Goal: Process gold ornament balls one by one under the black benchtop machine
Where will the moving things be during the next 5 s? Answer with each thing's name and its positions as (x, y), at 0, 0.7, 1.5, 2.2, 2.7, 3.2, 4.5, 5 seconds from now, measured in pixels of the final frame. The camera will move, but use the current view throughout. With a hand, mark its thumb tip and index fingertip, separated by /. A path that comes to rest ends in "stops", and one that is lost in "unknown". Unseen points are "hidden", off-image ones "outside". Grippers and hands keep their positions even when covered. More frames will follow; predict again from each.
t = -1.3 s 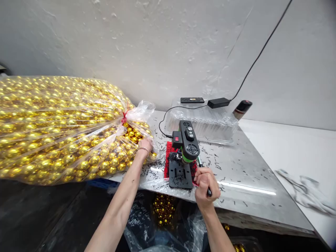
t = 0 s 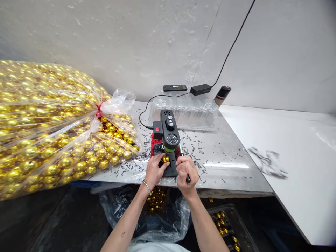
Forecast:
black machine lever handle: (187, 178) (180, 179) (190, 176) stops
gold ornament ball: (166, 160) (166, 159) (159, 206) hidden hidden hidden hidden hidden
gold ornament ball: hidden hidden hidden (129, 148) (153, 157) (164, 158) (166, 160) (158, 200)
left hand: (167, 162)/(167, 155) (168, 162)/(166, 156) (146, 164)/(148, 159) (133, 149)/(131, 143) (159, 157)/(157, 154) (166, 161)/(164, 154) (169, 162)/(167, 155) (164, 200)/(164, 185)
right hand: (182, 165)/(178, 174) (178, 172)/(173, 175) (183, 163)/(179, 173) stops

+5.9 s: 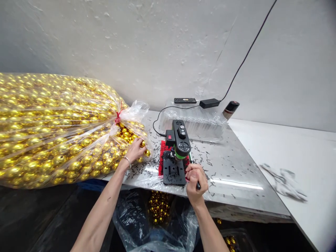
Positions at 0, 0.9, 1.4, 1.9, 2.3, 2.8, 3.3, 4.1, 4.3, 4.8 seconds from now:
gold ornament ball: (143, 143) (173, 166) (175, 167) (175, 167) (173, 190) hidden hidden hidden hidden hidden
gold ornament ball: hidden hidden hidden hidden hidden hidden (140, 145) (172, 167) (174, 167) (175, 166)
left hand: (146, 147)/(146, 141) (175, 168)/(174, 162) (177, 170)/(175, 163) (178, 170)/(175, 163) (175, 197)/(174, 183) (146, 146)/(146, 149) (147, 145)/(144, 141) (174, 168)/(173, 162) (176, 169)/(175, 162) (177, 169)/(175, 163)

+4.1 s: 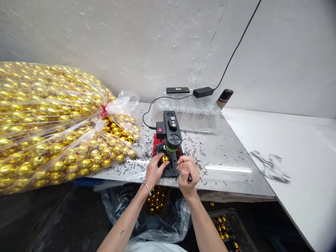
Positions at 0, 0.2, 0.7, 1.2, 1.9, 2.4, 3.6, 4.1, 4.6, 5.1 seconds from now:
black machine lever handle: (190, 178) (189, 177) (186, 179) (190, 178) (191, 176) (190, 176) (189, 178) (185, 179) (196, 170) (191, 175)
gold ornament ball: hidden hidden hidden hidden hidden (132, 139) (168, 159) (168, 157) (166, 161) (142, 211)
left hand: (167, 161)/(166, 154) (169, 161)/(168, 155) (170, 161)/(168, 155) (171, 161)/(168, 154) (136, 142)/(138, 139) (140, 139)/(138, 136) (171, 161)/(169, 155) (171, 162)/(168, 156) (170, 165)/(167, 157) (136, 149)/(139, 145)
right hand: (184, 164)/(179, 173) (184, 165)/(179, 172) (183, 171)/(177, 175) (186, 165)/(180, 171) (186, 161)/(179, 169) (185, 163)/(180, 172) (184, 165)/(179, 172) (184, 171)/(177, 174) (188, 158)/(182, 167) (186, 162)/(180, 170)

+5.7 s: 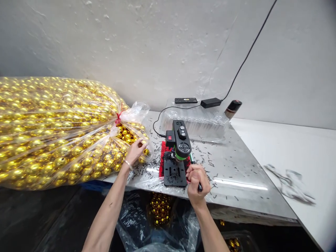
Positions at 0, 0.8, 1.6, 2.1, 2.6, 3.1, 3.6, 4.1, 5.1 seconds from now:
gold ornament ball: (140, 144) (168, 166) (173, 167) (176, 168) (176, 168) (175, 168) hidden hidden hidden
gold ornament ball: hidden hidden hidden hidden hidden hidden hidden (146, 146) (173, 167)
left hand: (148, 144)/(147, 142) (172, 166)/(166, 163) (176, 170)/(173, 162) (178, 170)/(177, 164) (179, 171)/(177, 164) (179, 169)/(177, 163) (156, 173)/(157, 164) (151, 149)/(150, 144) (174, 170)/(174, 163)
right hand: (194, 173)/(189, 182) (193, 172)/(189, 183) (197, 168)/(191, 178) (197, 170)/(191, 179) (192, 180)/(186, 183) (196, 173)/(190, 181) (196, 171)/(190, 181) (194, 172)/(189, 182) (193, 173)/(189, 181)

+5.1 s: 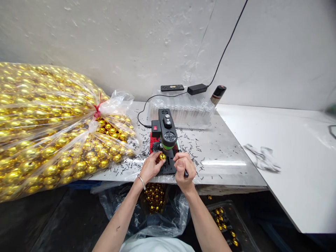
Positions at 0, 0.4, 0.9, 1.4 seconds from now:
black machine lever handle: (185, 173) (185, 173) (183, 176) (192, 166)
gold ornament ball: (162, 157) (165, 157) (166, 157) (163, 171)
left hand: (164, 160)/(163, 153) (167, 159)/(165, 154) (167, 161)/(165, 154) (164, 176)/(163, 164)
right hand: (180, 161)/(176, 169) (180, 162)/(175, 169) (180, 168)/(174, 171) (184, 152)/(178, 162)

